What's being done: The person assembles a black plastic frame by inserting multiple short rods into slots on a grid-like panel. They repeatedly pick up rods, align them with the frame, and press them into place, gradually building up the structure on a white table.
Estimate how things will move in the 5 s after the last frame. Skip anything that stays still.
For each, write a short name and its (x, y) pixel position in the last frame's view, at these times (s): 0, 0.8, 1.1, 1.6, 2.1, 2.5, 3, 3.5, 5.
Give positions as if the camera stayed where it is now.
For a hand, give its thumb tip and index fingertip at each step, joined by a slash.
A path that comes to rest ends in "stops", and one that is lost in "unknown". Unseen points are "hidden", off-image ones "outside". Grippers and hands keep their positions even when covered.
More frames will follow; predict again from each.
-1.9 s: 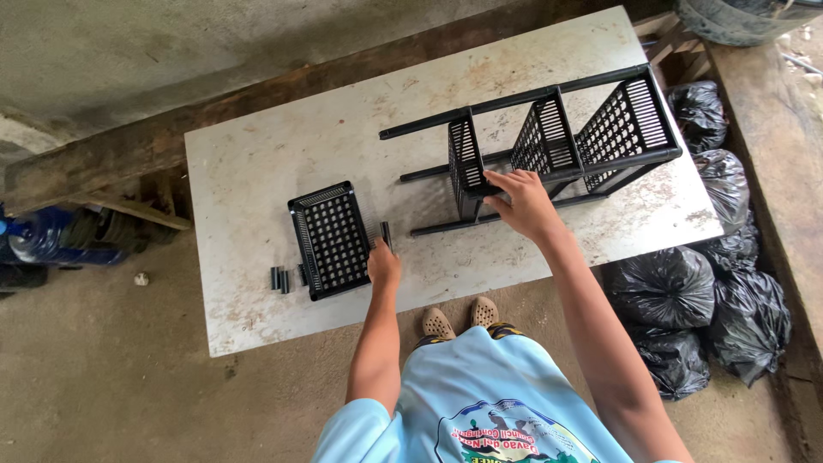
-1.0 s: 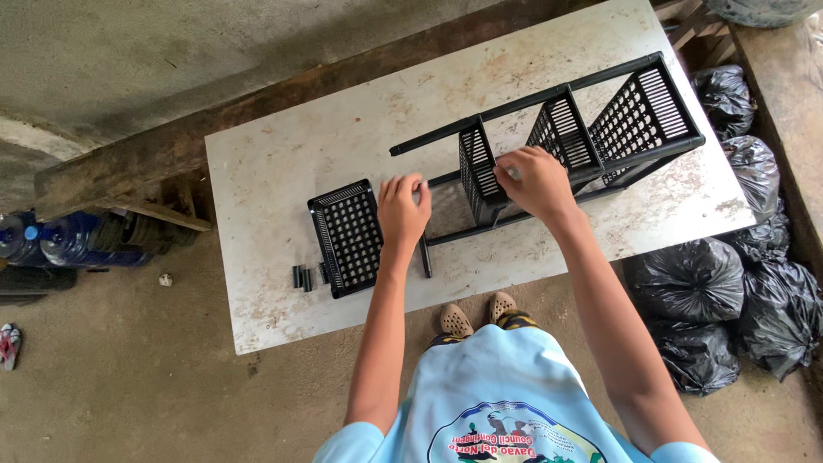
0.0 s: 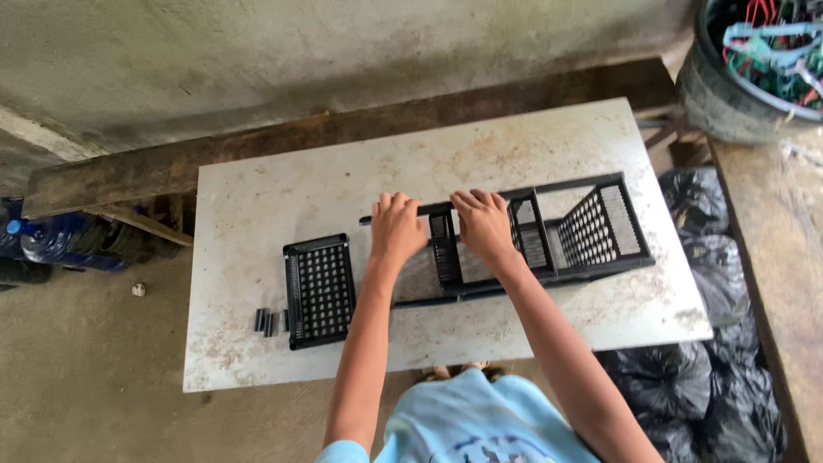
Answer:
black plastic rod: (392, 216) (399, 213) (399, 212) (400, 214) (398, 213) (399, 214) (400, 213) (397, 215) (368, 291)
left hand: (416, 220)/(418, 207) (418, 215)/(415, 204) (423, 215)/(422, 207) (422, 217)/(422, 207) (422, 215)/(422, 206) (424, 219)/(422, 202) (427, 216)/(425, 206) (421, 220)/(420, 213) (387, 294)/(379, 297)

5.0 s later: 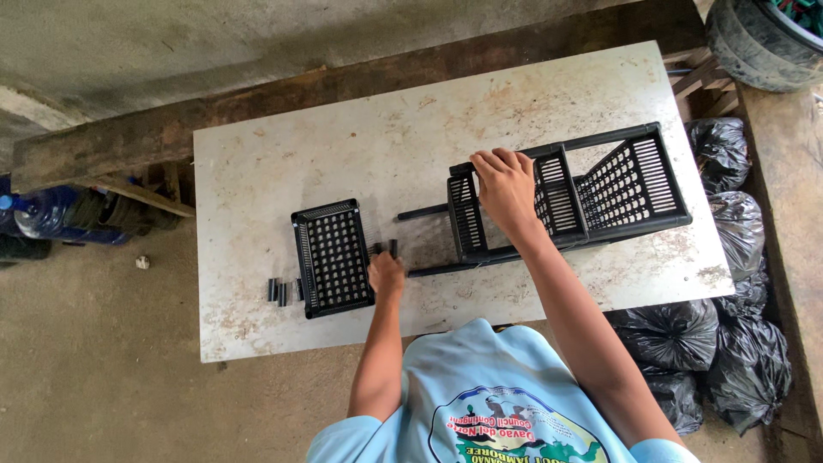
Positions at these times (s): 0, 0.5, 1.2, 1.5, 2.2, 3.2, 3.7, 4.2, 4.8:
black plastic tiered rack: (563, 197) (568, 197) (566, 200) (564, 199) (553, 178) (529, 155) stops
black plastic rod: (435, 270) (435, 270) (435, 270) (435, 270) (429, 274) (421, 248) (421, 236) stops
left hand: (399, 259)/(391, 262) (379, 265)/(370, 248) (432, 186)/(432, 180) (441, 203)/(442, 196) (479, 278)/(454, 240) (455, 243)/(448, 232) (452, 241)/(445, 230) (452, 236)/(450, 229) (446, 242)/(441, 232)
right hand: (481, 169)/(473, 157) (484, 169)/(475, 157) (481, 169)/(474, 158) (471, 248)/(493, 223) (468, 166)/(483, 153) (474, 237)/(467, 201) (466, 237)/(464, 201) stops

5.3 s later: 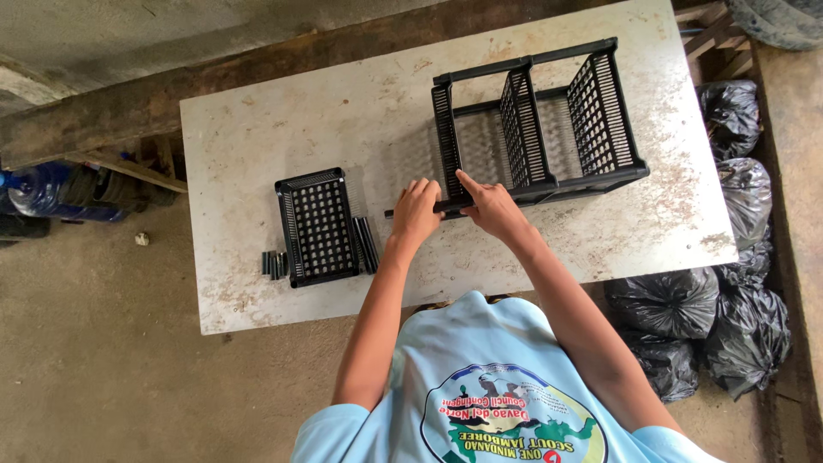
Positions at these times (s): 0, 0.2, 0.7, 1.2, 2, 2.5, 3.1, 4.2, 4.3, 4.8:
black plastic tiered rack: (535, 126) (535, 125) (535, 124) (535, 124) (532, 128) (534, 125) (536, 127) (553, 137) (551, 133) (549, 115)
black plastic rod: (417, 210) (417, 208) (419, 208) (419, 208) (418, 214) (389, 208) (386, 240) (383, 233) (383, 233) hidden
black plastic rod: (417, 202) (417, 202) (417, 202) (417, 202) (417, 202) (417, 202) (417, 202) (430, 212) (423, 204) (392, 182)
left hand: (443, 213)/(436, 201) (442, 211)/(437, 203) (445, 211)/(443, 201) (447, 213)/(440, 198) (442, 213)/(440, 206) (398, 213)/(389, 209) (391, 233)/(377, 229) (463, 233)/(449, 215) (458, 230)/(443, 213) (450, 205)/(436, 188)
right hand: (465, 210)/(459, 166) (465, 210)/(459, 165) (467, 211)/(459, 164) (473, 209)/(460, 164) (473, 211)/(458, 168) (472, 213)/(459, 169) (476, 216)/(464, 171) (454, 143)/(472, 137) (449, 136)/(469, 130) (442, 112)/(450, 81)

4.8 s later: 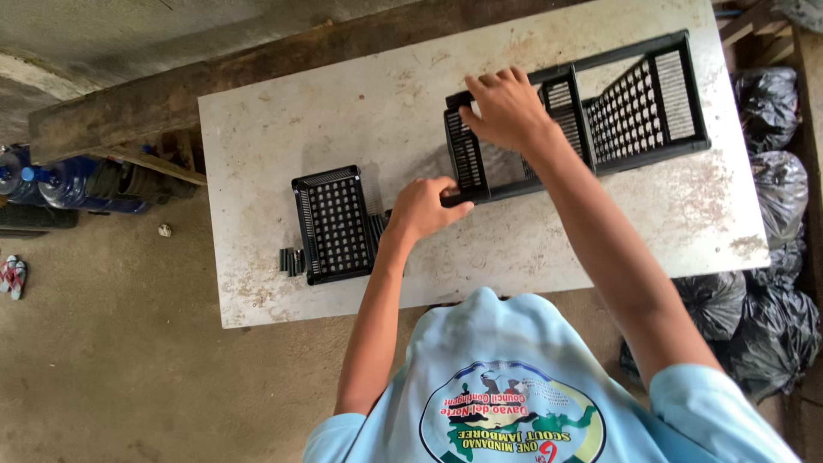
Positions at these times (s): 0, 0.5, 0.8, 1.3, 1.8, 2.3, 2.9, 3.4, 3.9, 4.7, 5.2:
black plastic tiered rack: (576, 118) (574, 133) (570, 135) (558, 122) stops
black plastic rod: (418, 206) (416, 203) (410, 199) (404, 186) stops
left hand: (469, 209)/(455, 191) (462, 207)/(450, 191) (460, 203)/(448, 189) (447, 189)/(441, 176) (451, 196)/(437, 179) stops
right hand: (462, 113)/(471, 81) (458, 132)/(467, 83) (471, 186)/(490, 160) (469, 185)/(475, 174) stops

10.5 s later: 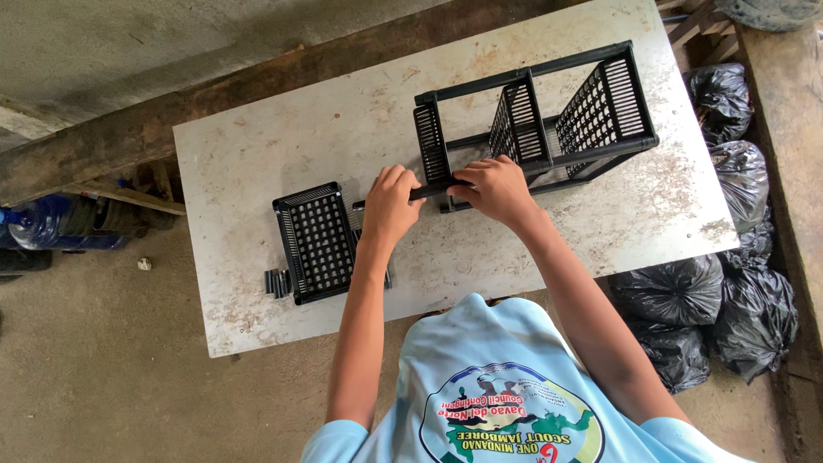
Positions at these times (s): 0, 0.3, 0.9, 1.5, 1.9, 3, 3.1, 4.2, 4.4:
black plastic tiered rack: (534, 126) (533, 126) (531, 125) (530, 124) (532, 117) (519, 119) stops
black plastic rod: (388, 199) (386, 200) (399, 256) (384, 235) stops
left hand: (422, 197)/(414, 189) (402, 202)/(389, 198) (405, 244)/(388, 233) (427, 192)/(415, 176) (457, 189)/(445, 159) (439, 190)/(427, 163) stops
right hand: (449, 192)/(457, 178) (450, 192)/(457, 178) (449, 193)/(458, 177) (479, 180)/(476, 155) (477, 183)/(472, 163) (459, 188)/(453, 168) (456, 192)/(451, 164) (450, 188)/(452, 181) (450, 190)/(448, 176)

